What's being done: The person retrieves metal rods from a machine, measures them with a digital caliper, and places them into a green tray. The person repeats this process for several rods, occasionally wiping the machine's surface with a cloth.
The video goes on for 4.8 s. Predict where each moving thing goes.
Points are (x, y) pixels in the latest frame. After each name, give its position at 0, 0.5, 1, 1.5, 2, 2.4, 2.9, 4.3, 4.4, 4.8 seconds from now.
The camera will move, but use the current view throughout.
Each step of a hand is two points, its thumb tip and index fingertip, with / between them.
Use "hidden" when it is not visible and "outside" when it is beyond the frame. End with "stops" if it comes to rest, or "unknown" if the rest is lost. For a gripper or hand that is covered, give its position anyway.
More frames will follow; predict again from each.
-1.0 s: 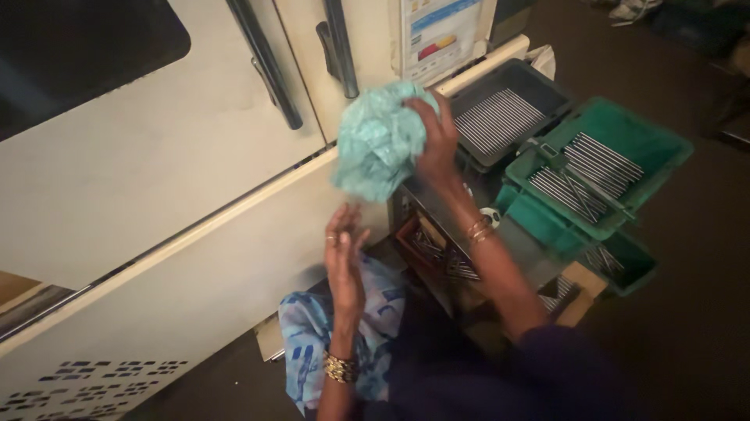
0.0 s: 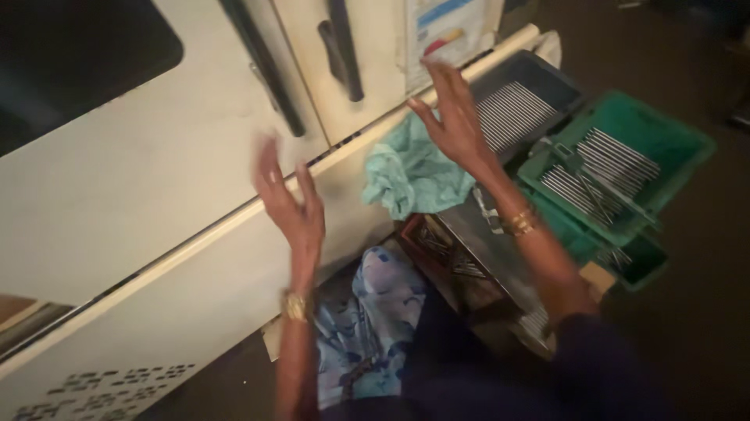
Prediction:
thin metal rod: hidden hidden hidden hidden (516, 83) (469, 164) (468, 183) (456, 197) stops
green digital caliper: (582, 174) (582, 174) (582, 174) (582, 174) (582, 174) (582, 174) (583, 181) (529, 175) stops
left hand: (301, 162)/(275, 143) outside (235, 34)/outside (231, 38)/outside (255, 49)/(210, 16) (468, 167)/(476, 160) (467, 189)/(471, 169) (448, 188)/(457, 171) stops

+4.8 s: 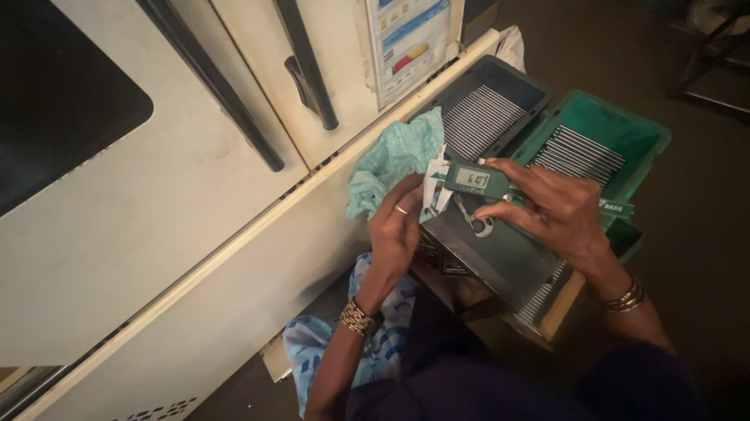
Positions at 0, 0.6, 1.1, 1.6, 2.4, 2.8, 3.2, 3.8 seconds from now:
thin metal rod: (428, 212) (427, 206) (424, 199) (422, 193) (417, 196) (388, 216) (332, 232) (252, 222)
green digital caliper: (498, 185) (496, 184) (490, 181) (483, 175) (477, 179) (489, 155) (558, 151) (557, 163)
left hand: (416, 202)/(424, 183) (416, 201)/(424, 182) (415, 199)/(419, 185) (413, 202)/(414, 185) (408, 204)/(410, 188) (393, 215)/(393, 206) (320, 219)/(330, 216) (234, 203)/(250, 179)
right hand: (483, 215)/(494, 164) (482, 214)/(491, 165) (475, 203)/(486, 162) (472, 200)/(478, 158) (464, 203)/(473, 162) (480, 165)/(497, 142) (539, 150)/(554, 143) (452, 125)/(467, 84)

